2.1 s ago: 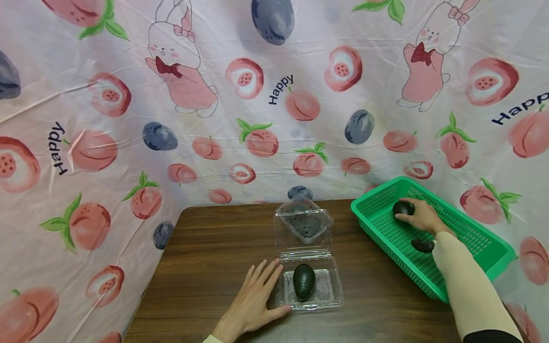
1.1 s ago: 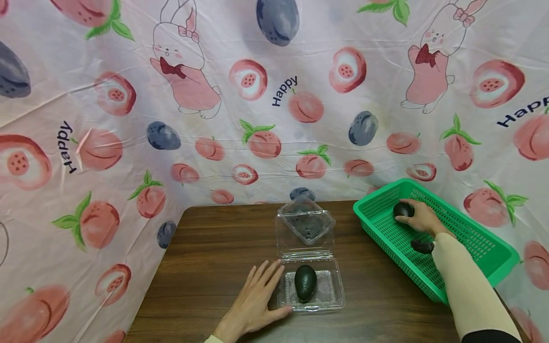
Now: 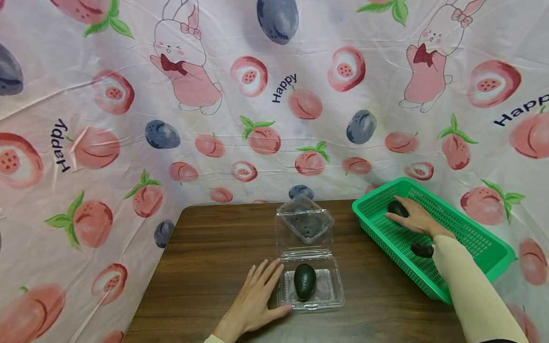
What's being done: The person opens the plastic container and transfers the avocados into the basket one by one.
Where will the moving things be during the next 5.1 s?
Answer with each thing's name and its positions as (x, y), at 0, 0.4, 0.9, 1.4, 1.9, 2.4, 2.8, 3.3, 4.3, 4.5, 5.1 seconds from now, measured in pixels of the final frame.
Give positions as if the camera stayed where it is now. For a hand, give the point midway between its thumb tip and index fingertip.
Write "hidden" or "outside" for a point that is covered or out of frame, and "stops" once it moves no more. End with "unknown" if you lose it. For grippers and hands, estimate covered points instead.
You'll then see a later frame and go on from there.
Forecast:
right hand: (380, 205) (382, 204) (384, 203) (388, 205) (385, 209) (376, 215) (364, 220) (354, 225) (327, 239) (319, 244) (302, 259)

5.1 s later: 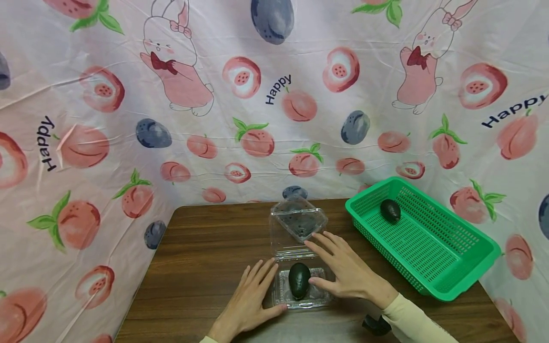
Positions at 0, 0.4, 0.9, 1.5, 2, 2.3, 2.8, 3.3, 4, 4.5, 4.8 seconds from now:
right hand: (296, 258) (289, 267) (286, 277) (284, 281) stops

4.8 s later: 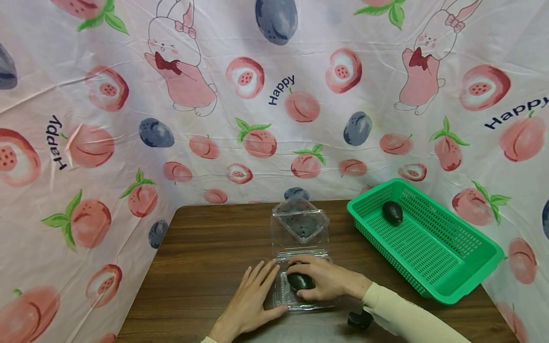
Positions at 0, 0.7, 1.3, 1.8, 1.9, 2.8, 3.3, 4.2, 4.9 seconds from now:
dark green avocado: (299, 278) (300, 272) (302, 267) (305, 260) (305, 259) (312, 244) (321, 238) (330, 233) (345, 226)
right hand: (282, 281) (283, 276) (285, 270) (289, 263) (290, 263) (298, 247) (307, 240) (315, 236) (330, 227)

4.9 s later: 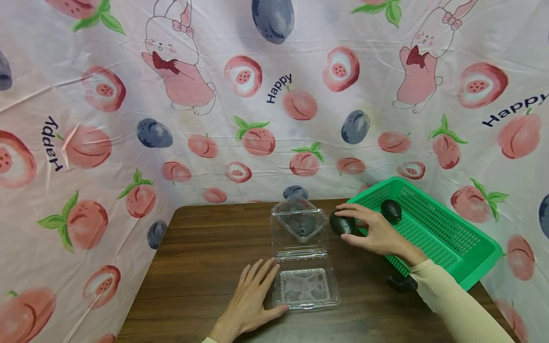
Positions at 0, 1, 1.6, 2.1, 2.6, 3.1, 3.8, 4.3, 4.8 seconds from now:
dark green avocado: (343, 224) (370, 212) (384, 209) (391, 207) (403, 208) (411, 210) (415, 210) (416, 214) (415, 218)
right hand: (328, 225) (355, 213) (367, 210) (375, 208) (385, 208) (392, 208) (397, 208) (397, 213) (396, 217)

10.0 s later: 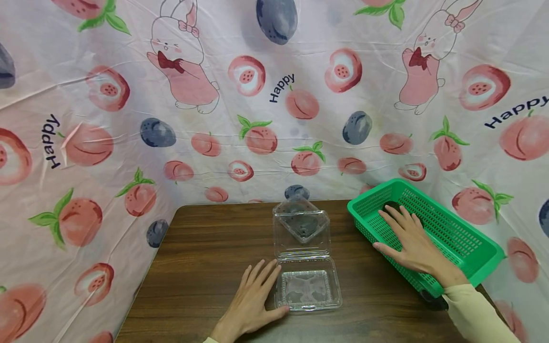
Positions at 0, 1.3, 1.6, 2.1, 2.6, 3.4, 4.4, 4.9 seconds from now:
clear plastic clamshell container: (305, 272) (305, 272) (305, 272) (305, 272) (305, 272) (296, 273) (276, 271) (262, 267)
right hand: (367, 228) (336, 260) (329, 269) (322, 280) (320, 284) (311, 284) (289, 282) (274, 276)

